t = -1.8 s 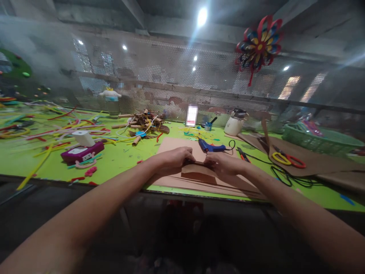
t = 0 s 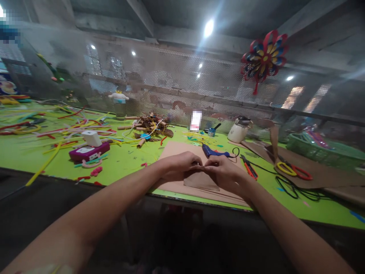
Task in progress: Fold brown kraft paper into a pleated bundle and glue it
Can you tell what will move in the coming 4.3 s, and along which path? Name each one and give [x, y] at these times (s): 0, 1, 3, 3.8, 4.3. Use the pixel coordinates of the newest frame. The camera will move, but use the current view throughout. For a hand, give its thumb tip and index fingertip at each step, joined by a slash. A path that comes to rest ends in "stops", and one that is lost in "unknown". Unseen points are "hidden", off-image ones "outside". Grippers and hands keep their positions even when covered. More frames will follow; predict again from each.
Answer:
left hand: [203, 168]/[201, 172] [199, 169]/[194, 171] unknown
right hand: [204, 170]/[205, 171] [205, 172]/[207, 177] [205, 172]/[205, 174] [205, 171]/[204, 175] [216, 176]/[210, 178]

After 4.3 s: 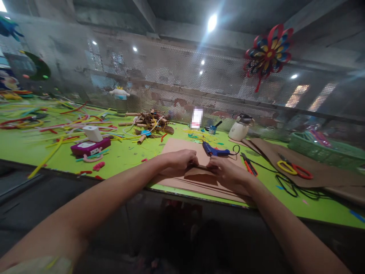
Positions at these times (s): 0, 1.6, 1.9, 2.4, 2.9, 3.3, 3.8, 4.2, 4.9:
small folded brown kraft paper sheet: [200, 173] [198, 173] [202, 173] [204, 168] [203, 170] [204, 167] [205, 163] [209, 176] [202, 178]
left hand: [187, 167]/[199, 170] [200, 164]/[199, 165] [200, 162]/[202, 164] [201, 159]/[205, 162] [201, 162]/[204, 164] [197, 160]/[196, 163] [199, 158]/[193, 160] [202, 172]/[202, 173] [202, 168]/[200, 170]

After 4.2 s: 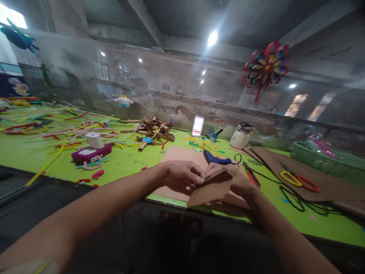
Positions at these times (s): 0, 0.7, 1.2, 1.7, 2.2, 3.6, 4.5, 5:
small folded brown kraft paper sheet: [212, 187] [204, 188] [203, 184] [204, 183] [205, 182] [202, 181] [206, 186] [203, 186]
left hand: [204, 183]/[204, 184] [204, 178]/[201, 179] [201, 177]/[198, 177] [194, 179]/[197, 179] [192, 179]/[199, 179] [206, 171]/[202, 177] [205, 180]/[200, 182] [205, 180]/[201, 181]
right hand: [215, 184]/[207, 179] [204, 178]/[204, 180] [209, 179]/[209, 182] [216, 182]/[213, 185] [220, 184]/[214, 184] [211, 170]/[210, 174] [211, 175]/[213, 179] [209, 178]/[211, 183]

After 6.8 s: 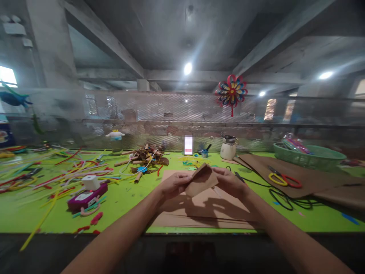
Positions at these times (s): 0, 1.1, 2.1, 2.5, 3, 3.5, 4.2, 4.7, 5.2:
small folded brown kraft paper sheet: [201, 180] [203, 205] [204, 204] [204, 202] [204, 204] [204, 203] [196, 203] [199, 200] [201, 199]
left hand: [194, 180]/[198, 183] [201, 199]/[199, 200] [193, 199]/[197, 200] [191, 199]/[198, 200] [200, 199]/[197, 200] [194, 203]/[196, 204] [202, 189]/[196, 199] [202, 193]/[202, 197] [200, 198]/[197, 201]
right hand: [212, 175]/[206, 176] [200, 201]/[202, 204] [215, 200]/[213, 203] [223, 201]/[216, 204] [212, 200]/[214, 203] [221, 205]/[214, 204] [210, 198]/[202, 195] [207, 192]/[202, 188] [204, 192]/[207, 196]

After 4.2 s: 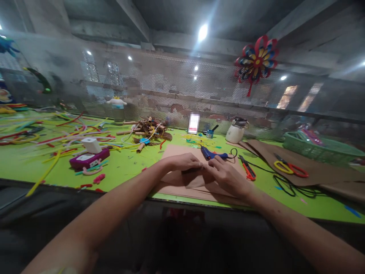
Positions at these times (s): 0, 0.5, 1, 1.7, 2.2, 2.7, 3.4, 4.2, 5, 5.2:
small folded brown kraft paper sheet: [196, 177] [200, 175] [202, 174] [205, 171] [205, 171] [208, 169] [216, 165] [201, 178] [207, 178] [207, 177]
left hand: [204, 165]/[197, 173] [204, 169]/[202, 173] [201, 173]/[198, 176] [200, 171]/[198, 173] [197, 172]/[197, 172] [198, 168]/[197, 171] [207, 179]/[211, 184] [201, 173]/[201, 174] [201, 174]/[200, 176] [199, 175]/[201, 177]
right hand: [212, 174]/[203, 171] [209, 169]/[204, 164] [207, 168]/[209, 172] [210, 166]/[211, 171] [210, 171]/[208, 171] [214, 162]/[217, 166] [214, 175]/[210, 172] [203, 176]/[204, 177] [215, 177]/[214, 180] [216, 177]/[214, 180]

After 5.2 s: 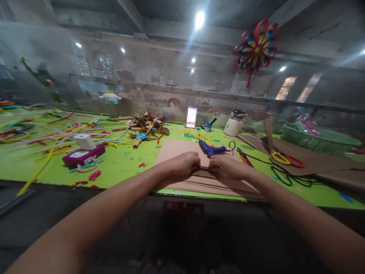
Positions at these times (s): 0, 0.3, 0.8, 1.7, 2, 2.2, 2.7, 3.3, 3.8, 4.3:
small folded brown kraft paper sheet: [204, 170] [205, 170] [205, 170] [195, 167] [199, 163] [200, 160] [201, 160] [199, 161] [200, 159] [202, 157]
left hand: [197, 169]/[199, 171] [196, 170]/[199, 172] [196, 171]/[198, 174] [199, 162]/[194, 169] [199, 161]/[198, 166] [198, 160]/[199, 162] [198, 159]/[197, 163] [200, 161]/[199, 165] [192, 159]/[190, 163] [198, 155]/[189, 163]
right hand: [214, 170]/[212, 173] [216, 173]/[214, 174] [215, 174]/[213, 175] [207, 167]/[204, 166] [210, 163]/[203, 154] [203, 157]/[203, 160] [205, 161]/[206, 164] [202, 162]/[198, 164] [206, 161]/[206, 165] [215, 150]/[214, 159]

